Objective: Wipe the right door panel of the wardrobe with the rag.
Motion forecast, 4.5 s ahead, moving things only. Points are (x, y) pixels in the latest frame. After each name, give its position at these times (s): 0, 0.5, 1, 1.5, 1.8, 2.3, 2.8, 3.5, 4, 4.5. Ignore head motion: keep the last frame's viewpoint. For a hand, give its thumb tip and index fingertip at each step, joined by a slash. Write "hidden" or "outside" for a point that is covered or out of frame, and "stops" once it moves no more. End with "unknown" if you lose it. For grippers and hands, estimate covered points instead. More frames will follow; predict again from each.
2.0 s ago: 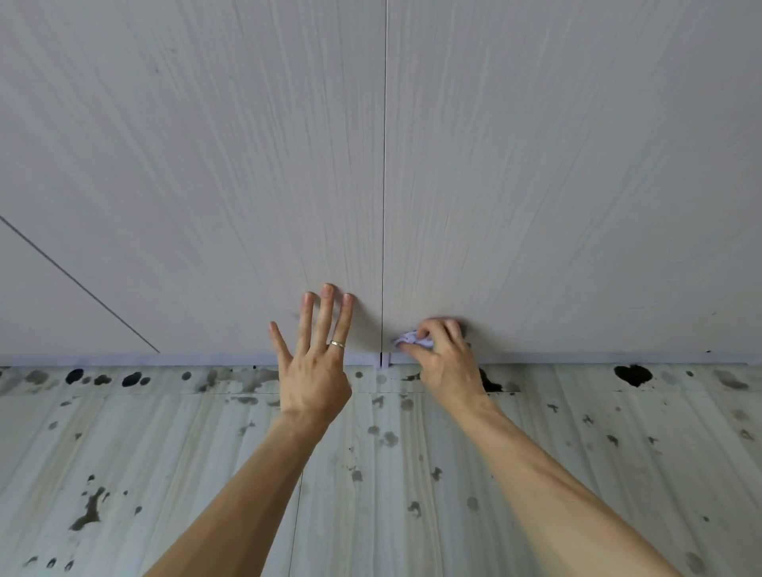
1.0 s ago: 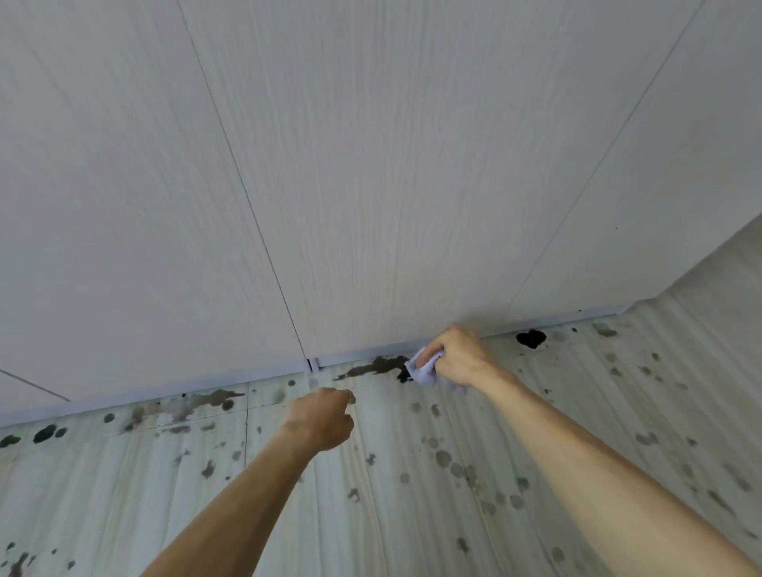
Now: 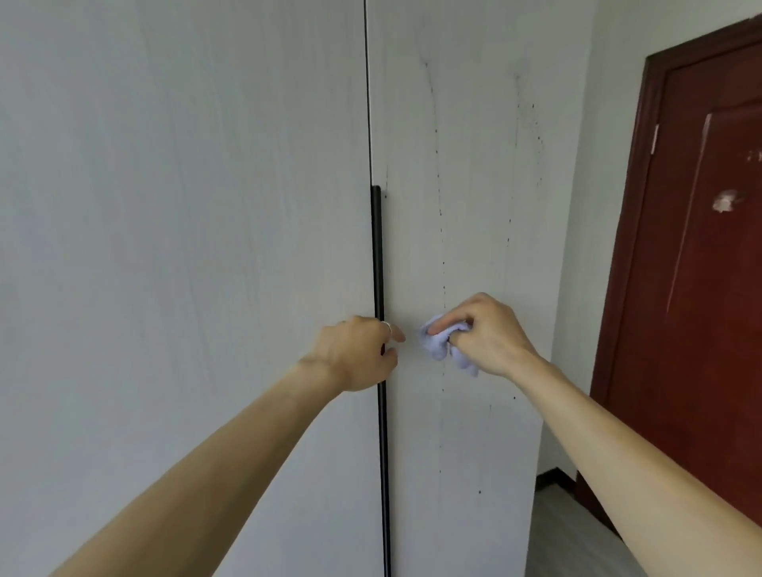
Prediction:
light purple rag: (445, 340) (439, 143) outside (404, 46) outside (426, 45) (497, 35) (500, 121) (454, 57) (440, 79)
left hand: (390, 344)/(405, 334) (342, 146)/(349, 108) (386, 85)/(366, 18) (383, 85)/(369, 20) (380, 84)/(367, 19) (374, 87)/(359, 24) (391, 71)/(380, 9) (391, 76)/(378, 17) (390, 75)/(380, 13) (383, 86)/(377, 22)
right hand: (471, 340)/(436, 352) (457, 148)/(433, 128) outside (407, 54)/(395, 39) (431, 7)/outside (415, 59)/(418, 36) (489, 47)/(487, 35) (508, 128)/(498, 117) (464, 65)/(452, 47) (451, 87)/(439, 73)

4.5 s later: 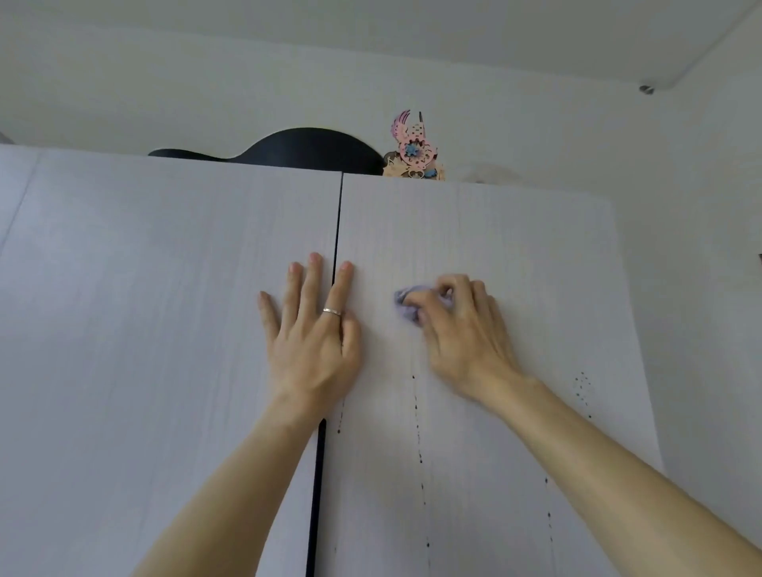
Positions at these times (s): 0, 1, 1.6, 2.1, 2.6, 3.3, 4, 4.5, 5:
light purple rag: (413, 302) (362, 441) (448, 373) (433, 504) (509, 411) (566, 354) (597, 343) outside outside
left hand: (341, 312)/(341, 259) (320, 468)/(302, 398) (317, 468)/(301, 398) (327, 455)/(326, 392) (327, 459)/(325, 395) (328, 466)/(326, 398) (331, 470)/(329, 403) (320, 472)/(314, 415) outside/(285, 552)
right hand: (425, 310)/(413, 297) (376, 451)/(361, 438) (461, 382)/(446, 373) (445, 511)/(433, 503) (524, 427)/(515, 415) (584, 369)/(570, 357) (612, 364)/(597, 342) outside outside/(427, 573)

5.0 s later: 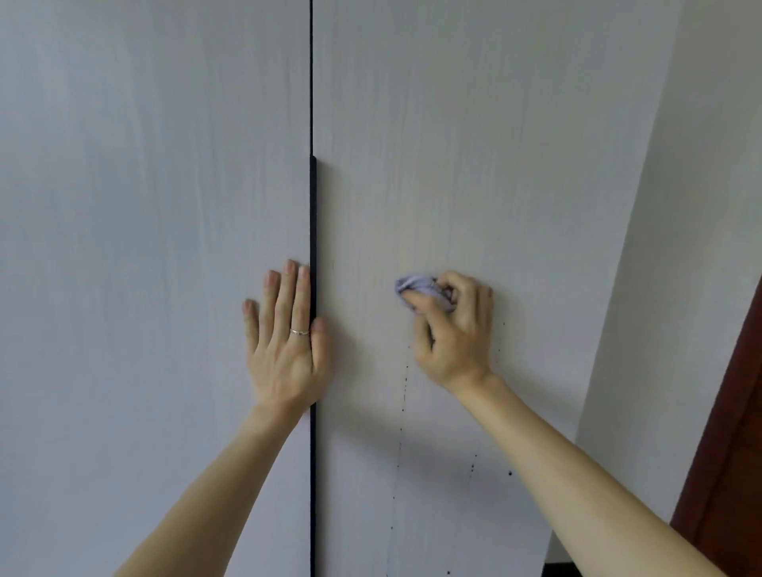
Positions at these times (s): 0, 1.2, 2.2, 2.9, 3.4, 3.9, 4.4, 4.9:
light purple rag: (420, 290) (341, 321) (485, 237) (573, 272) (584, 283) (564, 368) (461, 420) (460, 392)
left hand: (307, 318)/(291, 269) (311, 357)/(296, 313) (314, 340)/(299, 300) (317, 342)/(298, 306) (317, 345)/(298, 309) stops
right hand: (425, 300)/(408, 285) (340, 324)/(326, 322) (487, 248)/(479, 235) (571, 287)/(571, 274) (588, 299)/(583, 284) (566, 385)/(561, 373) (465, 426)/(455, 423) (467, 392)/(461, 389)

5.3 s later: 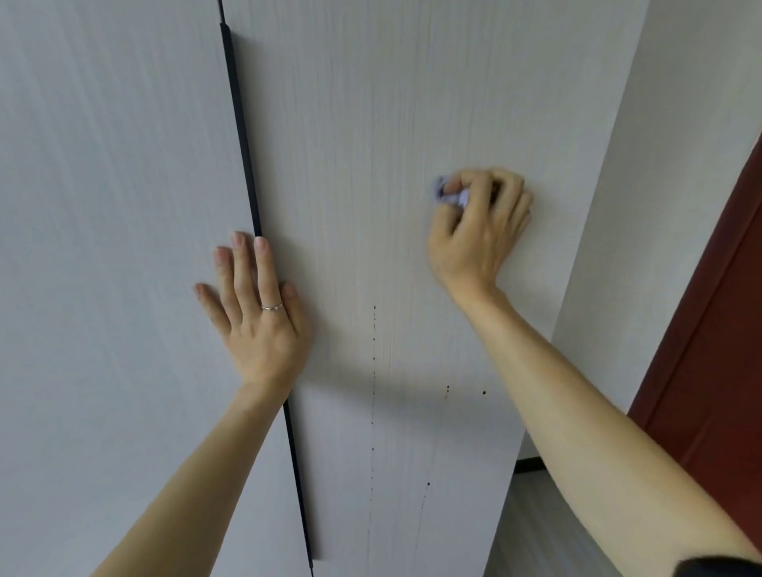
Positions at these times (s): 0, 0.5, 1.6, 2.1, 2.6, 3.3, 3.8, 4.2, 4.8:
light purple rag: (450, 192) (373, 317) (309, 297) (297, 172) (351, 373) (343, 412) (513, 376) (433, 398) (434, 421)
left hand: (272, 283)/(247, 244) (276, 310)/(250, 270) (277, 374)/(252, 326) (276, 375)/(250, 328) (278, 376)/(250, 327) (289, 359)/(251, 326) (290, 360)/(252, 329) stops
right hand: (456, 201)/(455, 193) (379, 315)/(373, 306) (313, 305)/(302, 287) (310, 182)/(305, 163) (359, 380)/(340, 367) (350, 419)/(331, 403) (509, 393)/(510, 373) (447, 422)/(427, 398) (448, 442)/(424, 422)

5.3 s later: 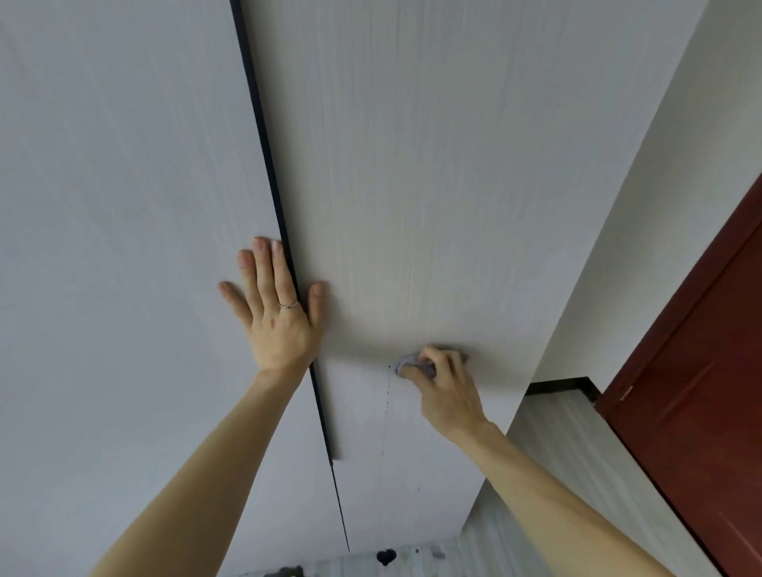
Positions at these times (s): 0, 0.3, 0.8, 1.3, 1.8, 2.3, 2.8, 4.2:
light purple rag: (413, 364) (418, 218) (389, 273) (369, 357) (357, 318) (351, 314) (322, 265) (399, 320)
left hand: (308, 277)/(266, 243) (307, 279)/(266, 246) (307, 278)/(267, 246) (309, 286)/(269, 247) (303, 319)/(278, 275) (306, 319)/(277, 274) (292, 326)/(277, 280) (328, 389)/(298, 367)
right hand: (428, 385)/(403, 373) (441, 230)/(415, 217) (407, 280)/(382, 272) (391, 364)/(359, 356) (368, 312)/(347, 313) (364, 308)/(340, 307) (331, 265)/(307, 260) (408, 332)/(394, 322)

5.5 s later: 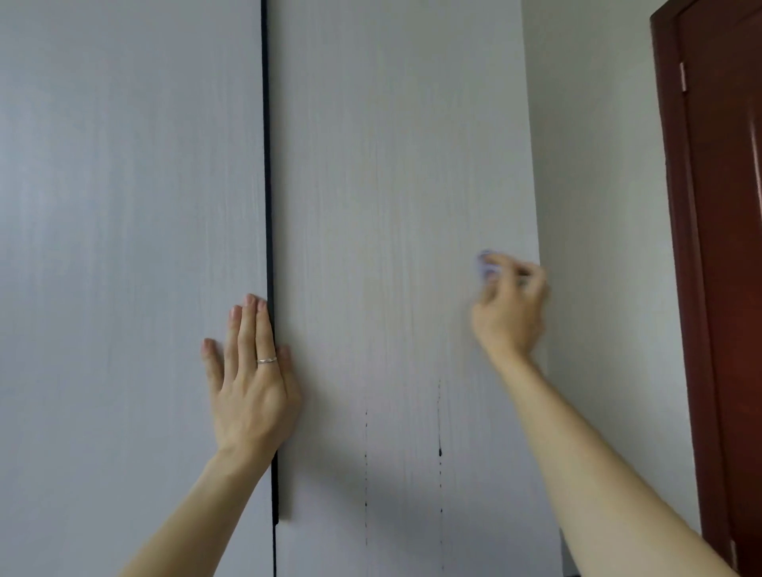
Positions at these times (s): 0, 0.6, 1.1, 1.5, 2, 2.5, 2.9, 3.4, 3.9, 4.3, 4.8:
light purple rag: (489, 267) (438, 322) (419, 390) (422, 408) (504, 397) (484, 368) (378, 394) (346, 412) (293, 537) (317, 473) (395, 419)
left hand: (274, 350)/(254, 305) (275, 389)/(254, 343) (284, 424)/(258, 374) (285, 430)/(258, 381) (287, 429)/(259, 385) (282, 441)/(261, 390) (284, 483)/(266, 426) (298, 493)/(267, 425) (258, 523)/(239, 463) (257, 525)/(237, 466) (279, 503)/(255, 450)
right hand: (497, 280)/(488, 259) (446, 342)/(434, 321) (430, 405)/(416, 393) (423, 426)/(417, 407) (503, 415)/(499, 393) (485, 381)/(481, 361) (382, 411)/(372, 393) (353, 427)/(340, 411) (307, 537)/(284, 536) (328, 482)/(318, 473) (403, 431)/(403, 418)

